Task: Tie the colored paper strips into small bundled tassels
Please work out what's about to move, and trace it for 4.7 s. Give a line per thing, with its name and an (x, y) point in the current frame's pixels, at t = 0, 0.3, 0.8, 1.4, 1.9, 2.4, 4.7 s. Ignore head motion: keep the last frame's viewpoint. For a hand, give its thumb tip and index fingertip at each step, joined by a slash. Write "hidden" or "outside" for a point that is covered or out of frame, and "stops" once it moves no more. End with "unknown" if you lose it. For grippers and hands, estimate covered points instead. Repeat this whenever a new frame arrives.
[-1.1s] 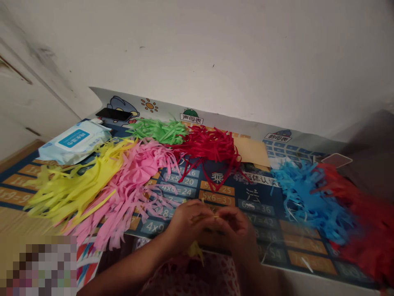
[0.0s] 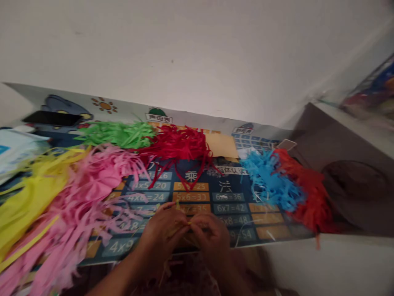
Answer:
yellow paper tassel: (169, 259) (174, 243) (171, 240) (169, 272) (170, 248) (169, 249) hidden
green fringed paper sheet: (118, 134) (118, 134) (118, 134) (118, 134) (118, 134) (118, 134) (127, 135)
thin white string: (241, 235) (241, 235) (259, 205) (196, 219) (194, 210) (190, 215) hidden
left hand: (189, 222)/(189, 224) (188, 223)/(185, 228) (187, 223)/(180, 234) (193, 236)/(187, 244) (173, 218)/(174, 214) (174, 218)/(172, 215) (122, 153)/(122, 153)
right hand: (193, 224)/(190, 227) (240, 199)/(238, 197) (269, 197)/(266, 199) (204, 199)/(199, 203) (191, 219)/(184, 220) (188, 225)/(182, 238) unknown

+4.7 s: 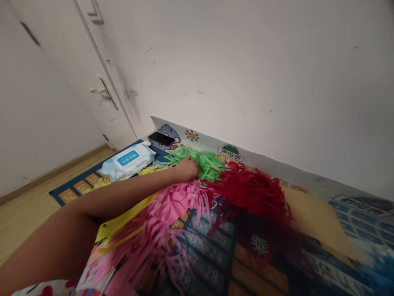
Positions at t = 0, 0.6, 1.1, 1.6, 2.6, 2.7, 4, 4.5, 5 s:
left hand: (194, 178)/(193, 177) (200, 173)/(197, 173) (203, 177)/(199, 172) (198, 173)/(198, 173) (201, 178)/(201, 174) (201, 177)/(201, 175) (203, 177)/(203, 176) stops

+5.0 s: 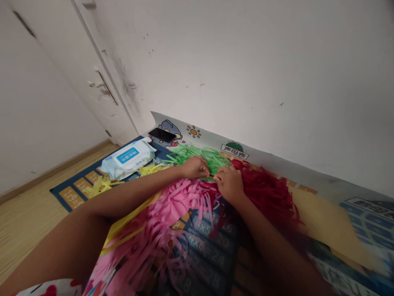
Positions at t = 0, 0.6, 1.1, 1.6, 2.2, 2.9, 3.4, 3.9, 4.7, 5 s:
green fringed paper sheet: (204, 159) (207, 162) (202, 124) (242, 189) outside outside outside outside outside outside
left hand: (208, 176)/(208, 176) (203, 151)/(206, 153) (184, 68)/(190, 69) (232, 215)/(244, 194) outside outside (225, 275)/(221, 278) (224, 274)/(221, 278) outside outside
right hand: (216, 176)/(216, 179) (203, 184)/(209, 182) (202, 186)/(208, 185) unknown

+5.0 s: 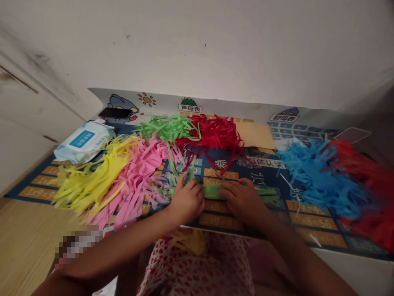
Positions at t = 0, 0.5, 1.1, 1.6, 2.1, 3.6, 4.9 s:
green fringed paper sheet: (212, 192) (210, 191) (209, 189) (208, 189) (212, 187) (209, 187) (208, 184)
left hand: (205, 198)/(205, 194) (206, 196)/(204, 193) (197, 186)/(194, 191) (196, 185)/(192, 189) (204, 193)/(203, 190) (198, 191)/(204, 189) (201, 188)/(205, 188)
right hand: (225, 199)/(219, 195) (218, 193)/(215, 192) (222, 186)/(225, 191) (220, 181)/(226, 189) (223, 187)/(222, 189) (217, 187)/(217, 188) (212, 186)/(214, 189)

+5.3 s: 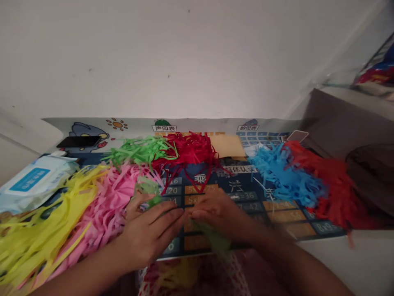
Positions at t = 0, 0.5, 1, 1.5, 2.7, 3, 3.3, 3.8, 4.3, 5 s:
green fringed paper sheet: (196, 222) (203, 267) (200, 277) (200, 268) (178, 255) (173, 258) (173, 256) hidden hidden (166, 224)
left hand: (172, 228)/(187, 221) (191, 242)/(197, 240) (195, 240)/(198, 243) (198, 243)/(205, 246) (194, 208)/(197, 209) (194, 212)/(197, 213) (193, 214)/(196, 217) (196, 219)/(199, 220) (194, 225)/(197, 222) (199, 227)/(203, 227)
right hand: (191, 219)/(190, 225) (200, 248)/(204, 249) (201, 243)/(205, 246) (204, 236)/(207, 238) (215, 188)/(212, 192) (202, 211)/(200, 212) (201, 216)/(198, 214) (203, 218)/(199, 217) (206, 223)/(203, 218) (205, 226)/(200, 224)

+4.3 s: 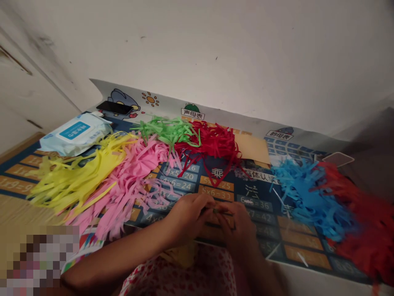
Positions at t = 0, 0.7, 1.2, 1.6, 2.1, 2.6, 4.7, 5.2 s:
green fringed paper sheet: hidden (183, 200) (195, 208) (206, 215) (182, 208) (212, 241) hidden hidden
orange fringed paper sheet: (362, 215) (362, 215) (362, 215) (362, 215) (362, 215) (362, 215) (375, 215) outside
thin white string: (288, 215) (288, 215) (288, 215) (288, 215) (288, 215) (282, 217) (277, 218) (277, 218)
left hand: (209, 210)/(213, 209) (214, 214)/(216, 215) (213, 213)/(214, 210) (213, 215)/(216, 211) (217, 217)/(217, 219) (226, 245)/(228, 246) unknown
right hand: (221, 212)/(218, 207) (220, 215)/(215, 211) (219, 215)/(218, 212) (222, 216)/(220, 218) (223, 218)/(220, 221) (279, 189)/(277, 190) (389, 186)/outside outside

